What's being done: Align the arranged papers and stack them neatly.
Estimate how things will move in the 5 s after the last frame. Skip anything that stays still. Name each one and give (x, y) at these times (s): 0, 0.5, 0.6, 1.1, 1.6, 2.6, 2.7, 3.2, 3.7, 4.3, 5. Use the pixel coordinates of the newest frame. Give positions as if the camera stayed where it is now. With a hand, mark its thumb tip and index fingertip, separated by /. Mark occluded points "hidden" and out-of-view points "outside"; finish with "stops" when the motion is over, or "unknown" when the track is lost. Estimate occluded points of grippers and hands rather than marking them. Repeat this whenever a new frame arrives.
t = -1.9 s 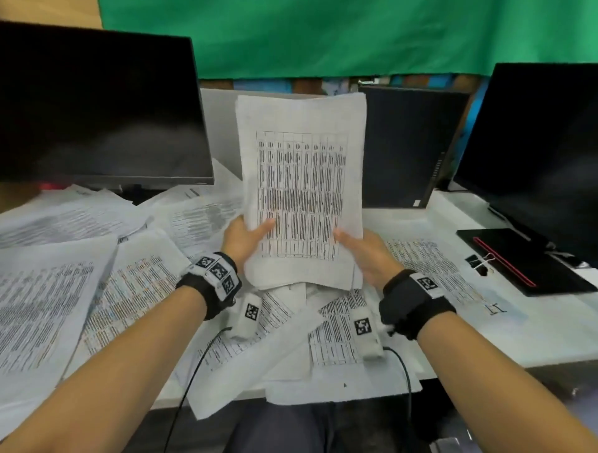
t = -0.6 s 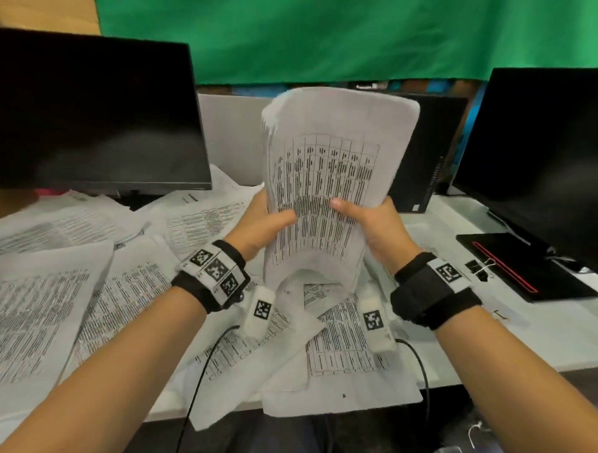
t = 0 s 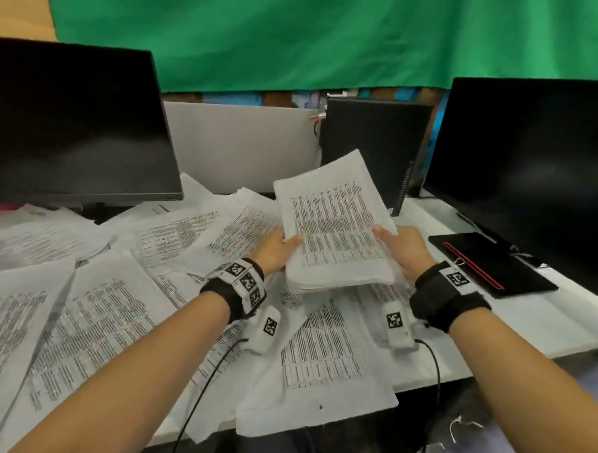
stack of printed papers: (335, 224) (382, 266) stops
bundle of printed papers with ADMIN sheet: (238, 234) (238, 234) (238, 234) (238, 234) (244, 234) (219, 240) (212, 237) (185, 228) (285, 225) (245, 238) (202, 264)
printed table sheet: (318, 347) (318, 347) (318, 347) (318, 347) (318, 347) (318, 347) (318, 347) (318, 347) (318, 347) (319, 319) (235, 202)
left hand: (303, 232)/(303, 239) (293, 317)/(306, 302) (281, 317)/(297, 310) (269, 288)/(276, 286) (267, 258)/(265, 271) (210, 281)/(219, 270) (206, 280)/(218, 274) (208, 266)/(213, 266) (265, 248)/(267, 240) (223, 254)/(226, 255) (177, 248)/(160, 266)
right hand: (373, 225)/(375, 235) (428, 272)/(443, 256) (411, 262)/(423, 237) (324, 270)/(328, 266) (374, 174)/(363, 181) (312, 274)/(327, 272) (306, 278)/(311, 264) (298, 256)/(294, 256) (342, 196)/(328, 201) (343, 297)/(354, 284) (281, 220)/(273, 212)

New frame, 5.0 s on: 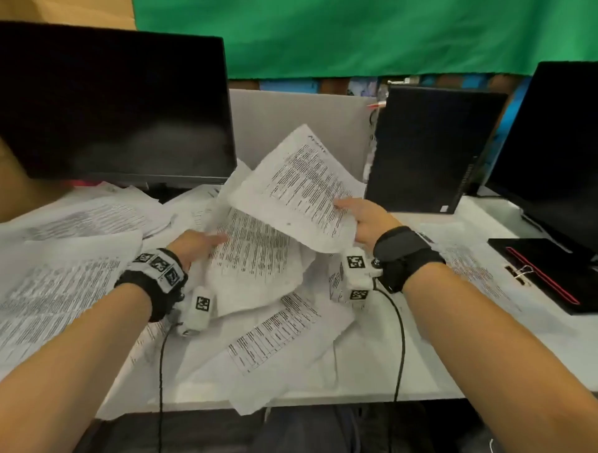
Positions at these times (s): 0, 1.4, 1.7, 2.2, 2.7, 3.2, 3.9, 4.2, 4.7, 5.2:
bundle of printed papers with ADMIN sheet: (257, 248) (246, 246) (246, 242) (264, 232) (281, 221) (293, 268) (287, 262) (283, 257) (294, 267) (307, 259)
printed table sheet: (304, 189) (329, 135) (387, 99) (374, 178) (366, 228) (384, 216) (353, 345) (367, 344) (382, 161) hidden
left hand: (235, 231)/(217, 246) (216, 264)/(213, 249) (217, 259)/(215, 241) (236, 238)/(235, 233) (265, 243)/(266, 253) (259, 260)/(255, 257) (261, 234)/(259, 255) (243, 260)/(241, 260) (256, 249)/(259, 261) (268, 250)/(267, 235)
right hand: (337, 210)/(327, 202) (380, 174)/(384, 168) (440, 135)/(446, 125) unknown

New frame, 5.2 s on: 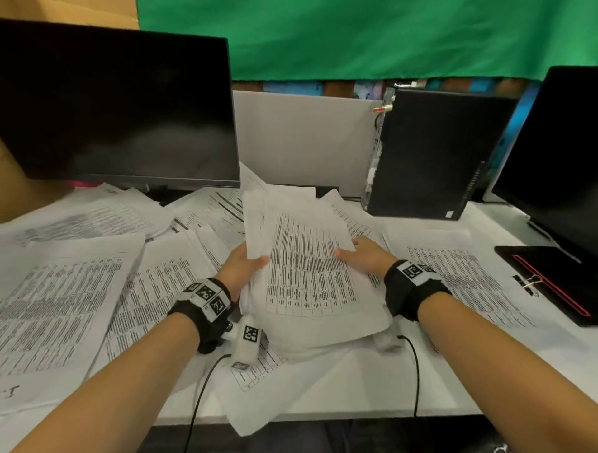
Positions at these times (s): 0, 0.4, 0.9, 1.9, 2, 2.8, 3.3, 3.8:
bundle of printed papers with ADMIN sheet: (310, 266) (339, 158) (338, 160) (304, 260) (302, 244) (273, 255) (276, 265) (282, 266)
left hand: (270, 256)/(269, 241) (289, 143)/(268, 121) (317, 97)/(308, 69) (277, 250)/(278, 260) (277, 244)/(278, 245) (263, 279)/(256, 267) (240, 262)/(242, 273) (253, 278)/(254, 273)
right hand: (333, 248)/(335, 247) (371, 159)/(369, 145) (383, 114)/(385, 96) (334, 280)/(330, 276) (338, 271)/(336, 264) (335, 211)/(324, 200) (342, 259)/(334, 247) (320, 282)/(314, 274)

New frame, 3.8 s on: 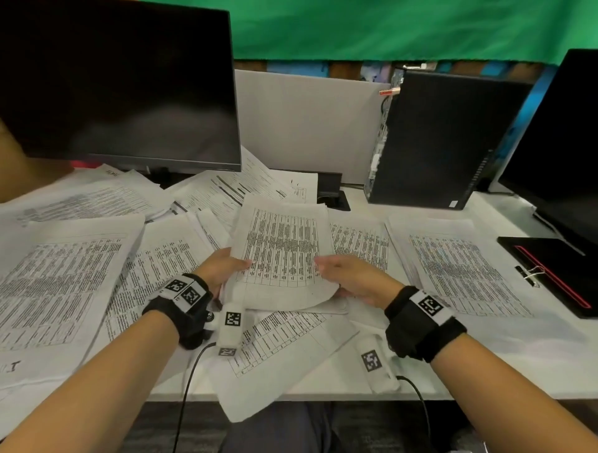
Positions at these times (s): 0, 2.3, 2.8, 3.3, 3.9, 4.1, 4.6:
bundle of printed papers with ADMIN sheet: (282, 250) (210, 208) (317, 230) (325, 228) (331, 213) (359, 129) (363, 150)
printed table sheet: (276, 346) (270, 347) (458, 167) hidden hidden hidden hidden
left hand: (253, 262)/(254, 257) (194, 229)/(202, 219) (280, 238)/(289, 230) (278, 244)/(281, 259) (282, 213)/(286, 205) (287, 146)/(294, 141) (323, 78)/(319, 64)
right hand: (319, 267)/(314, 260) (283, 274)/(295, 271) (483, 174)/(466, 176) (363, 254)/(361, 248) (364, 229)/(357, 226) (382, 164)/(384, 145) (392, 107)/(395, 88)

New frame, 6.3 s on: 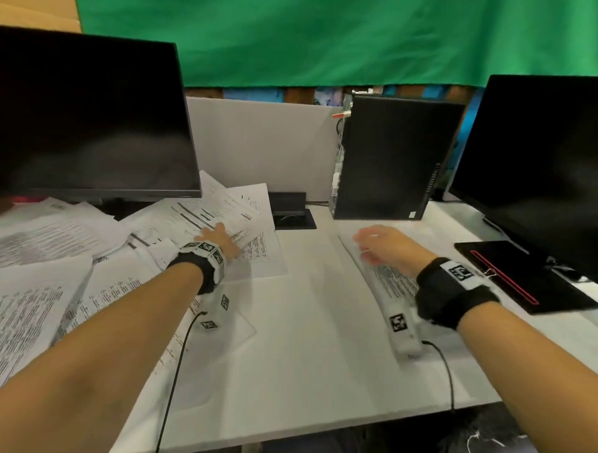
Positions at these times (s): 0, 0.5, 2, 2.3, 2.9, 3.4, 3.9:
bundle of printed table sheets: (252, 245) (237, 251) (248, 214) (248, 220) (204, 217) (156, 214) (255, 230)
left hand: (237, 251)/(220, 230) (220, 266)/(208, 246) (206, 238)/(213, 238) (210, 236)/(219, 234) unknown
right hand: (352, 237)/(356, 236) (251, 238)/(269, 241) (304, 216)/(300, 218) (270, 245)/(263, 249) (189, 296)/(193, 304) (268, 275)/(267, 267) (327, 234)/(316, 233)

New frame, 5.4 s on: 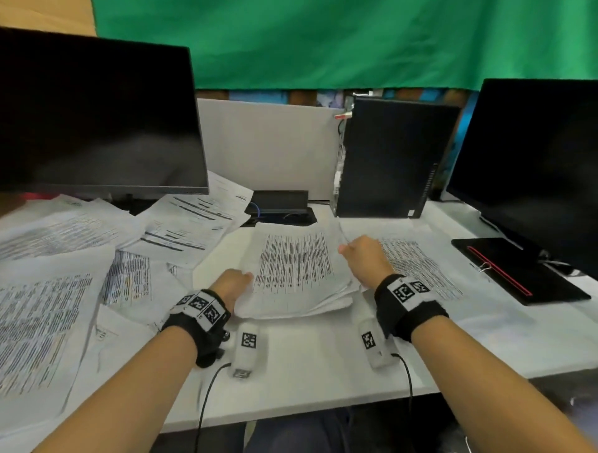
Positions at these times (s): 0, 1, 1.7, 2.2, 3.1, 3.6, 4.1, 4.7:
bundle of printed table sheets: (294, 264) (296, 253) (311, 200) (303, 196) (288, 267) (391, 237) (394, 255) (394, 255)
form sheet with thick black lines: (187, 226) (187, 226) (187, 226) (187, 226) (187, 226) (187, 226) (187, 226) (129, 246)
left hand: (248, 275)/(250, 285) (256, 267)/(262, 260) (291, 145)/(288, 129) (275, 203)/(273, 193) (270, 269)/(255, 271) (207, 232)/(205, 226) (174, 263)/(161, 251) (13, 249)/(11, 250)
right hand: (342, 246)/(351, 261) (332, 268)/(335, 272) (331, 153)/(334, 138) (325, 196)/(330, 185) (311, 286)/(312, 283) (439, 250)/(450, 252) (259, 246)/(266, 245) (245, 270)/(240, 260)

